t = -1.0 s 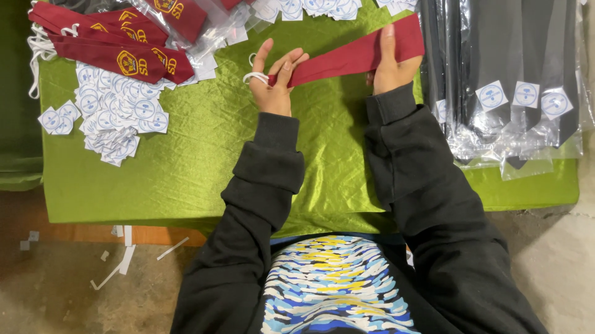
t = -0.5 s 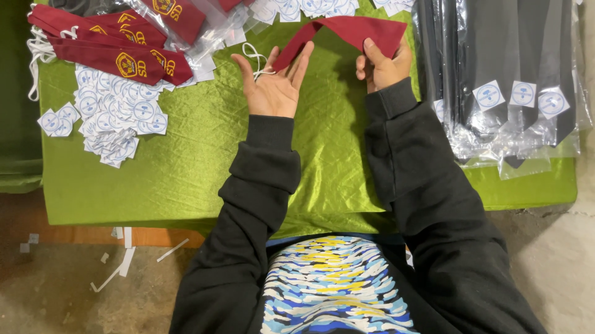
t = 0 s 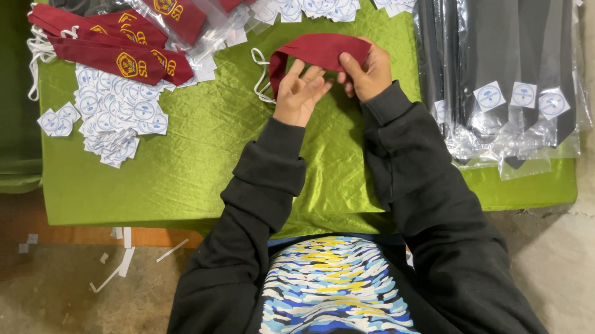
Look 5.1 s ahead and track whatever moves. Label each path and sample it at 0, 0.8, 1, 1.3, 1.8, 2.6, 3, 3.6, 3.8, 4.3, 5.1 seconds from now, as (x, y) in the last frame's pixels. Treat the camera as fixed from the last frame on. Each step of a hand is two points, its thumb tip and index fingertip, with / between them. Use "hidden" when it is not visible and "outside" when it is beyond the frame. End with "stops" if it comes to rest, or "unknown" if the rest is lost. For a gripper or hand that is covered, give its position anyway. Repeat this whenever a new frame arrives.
maroon necktie with white elastic loop: (311, 48) (316, 75) (327, 74) (325, 69) (321, 50) (357, 60) (367, 57) (358, 60) (364, 57) (373, 59) (380, 65)
left hand: (324, 79)/(322, 49) (314, 72)/(312, 58) (307, 70)/(304, 60) (302, 67)/(292, 62) (297, 65)/(282, 73) (319, 73)/(310, 61) (316, 71)/(311, 56) (314, 70)/(318, 51) (320, 74)/(317, 60) (323, 75)/(322, 66) (324, 75)/(324, 71)
right hand: (344, 53)/(339, 49) (343, 55)/(337, 75) (353, 43)/(341, 76) (338, 66)/(336, 64) (370, 56)/(338, 34) (334, 60)/(336, 86) (334, 64)/(328, 79) (324, 73)/(325, 89) (343, 52)/(335, 73) (334, 61)/(332, 79) (337, 55)/(342, 80)

